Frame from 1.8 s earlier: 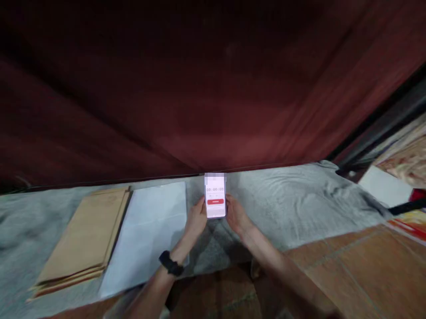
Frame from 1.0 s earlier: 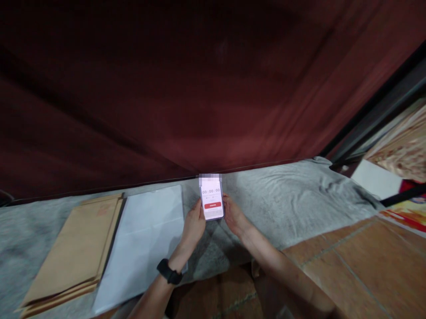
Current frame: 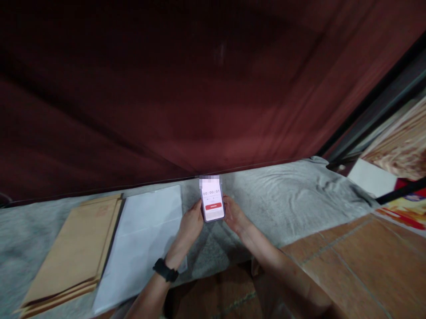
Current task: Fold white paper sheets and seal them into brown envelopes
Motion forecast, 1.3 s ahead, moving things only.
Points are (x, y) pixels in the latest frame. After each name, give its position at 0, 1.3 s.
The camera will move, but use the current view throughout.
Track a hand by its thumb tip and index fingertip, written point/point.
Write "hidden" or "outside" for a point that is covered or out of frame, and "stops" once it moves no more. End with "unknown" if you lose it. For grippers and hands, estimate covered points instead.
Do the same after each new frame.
left hand: (200, 211)/(207, 201) (203, 222)/(207, 209)
right hand: (219, 198)/(218, 198) (227, 197)/(226, 194)

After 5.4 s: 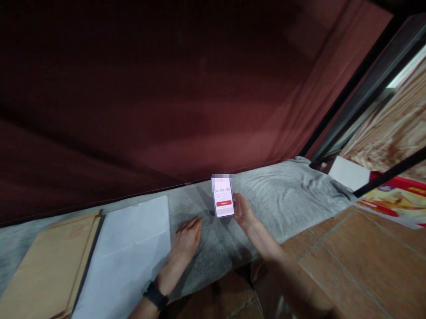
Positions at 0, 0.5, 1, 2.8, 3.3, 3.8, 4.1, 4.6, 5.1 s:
smartphone in lilac case: (222, 196) (250, 190) (273, 191) (272, 195) stops
left hand: (198, 228)/(203, 221) (184, 230)/(191, 220) (201, 235)/(200, 224) (221, 247)/(235, 239) (219, 249)/(233, 239) (196, 230)/(202, 213) (170, 222)/(164, 208) (167, 235)/(175, 218) (140, 235)/(134, 223)
right hand: (232, 194)/(229, 196) (257, 190)/(255, 188) (280, 189)/(277, 190) unknown

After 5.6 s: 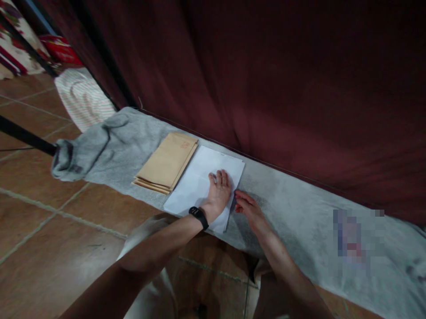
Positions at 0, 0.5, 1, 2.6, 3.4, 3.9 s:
white paper sheet: (206, 185) (206, 189) (211, 189) (216, 185) (274, 184) (288, 190)
left hand: (223, 186)/(228, 175) (227, 191)/(230, 179) (228, 179)/(231, 166) (202, 158)/(197, 158) (253, 177)/(246, 175) (255, 195)/(264, 196)
right hand: (237, 200)/(234, 193) (233, 197)/(232, 195) (239, 190)/(239, 195) (244, 191)/(246, 193) (302, 190)/(299, 187) (305, 204)/(303, 197)

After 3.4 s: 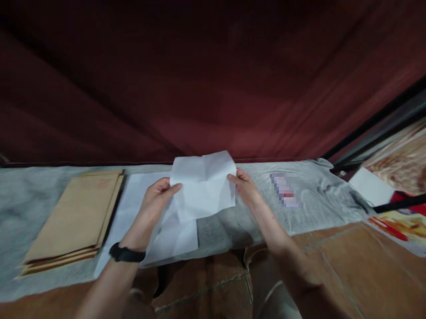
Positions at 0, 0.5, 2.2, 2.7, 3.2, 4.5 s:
white paper sheet: (203, 184) (223, 181) (226, 198) (228, 196) (227, 190) (227, 191)
left hand: (184, 186)/(181, 187) (202, 200)/(210, 196) (204, 218)/(217, 205) (215, 213)/(218, 212) (213, 206)/(210, 208) (208, 202)/(204, 186)
right hand: (229, 177)/(229, 175) (243, 185)/(241, 180) (253, 210)/(246, 207) unknown

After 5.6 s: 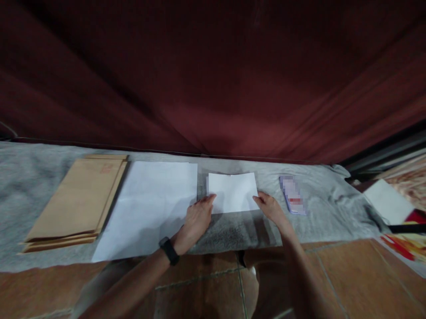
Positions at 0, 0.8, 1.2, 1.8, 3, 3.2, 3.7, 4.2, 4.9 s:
white paper sheet: (232, 192) (233, 199) (234, 205) (233, 190) stops
left hand: (209, 207)/(217, 196) (203, 210)/(218, 208) (202, 223)/(221, 220) (215, 202)/(209, 208) (212, 188)/(209, 186) (211, 189)/(209, 185) (212, 192)/(211, 186) (228, 194)/(228, 182) (221, 194)/(218, 180)
right hand: (254, 198)/(257, 204) (256, 213)/(250, 208) (255, 223)/(250, 221) (258, 202)/(256, 208) (254, 191)/(254, 197) (255, 192)/(256, 194) (231, 192)/(230, 182) (229, 195)/(229, 183) (246, 186)/(249, 176)

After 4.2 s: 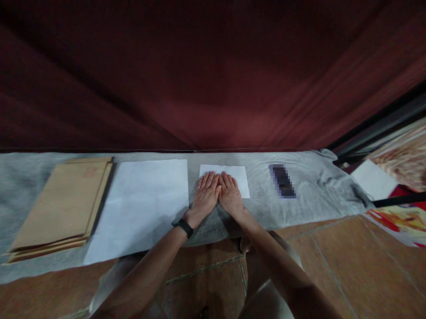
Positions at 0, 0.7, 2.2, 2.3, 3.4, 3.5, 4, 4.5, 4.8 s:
white paper sheet: (224, 182) (223, 182) (224, 181) (224, 181) (225, 180) (225, 176) (227, 175) (220, 190) (219, 190)
left hand: (218, 186)/(218, 175) (212, 187)/(208, 174) (207, 182)/(201, 170) (207, 182)/(201, 171) (210, 179)/(201, 167) (208, 174)/(200, 164) (218, 181)/(214, 174) (202, 190)/(201, 169) (203, 185)/(207, 167)
right hand: (220, 188)/(219, 177) (236, 178)/(240, 168) (224, 181)/(226, 169) (216, 185)/(218, 173) (215, 199)/(217, 178) (220, 191)/(218, 176) (242, 176)/(235, 175) (247, 178)/(245, 174) (220, 191)/(218, 180)

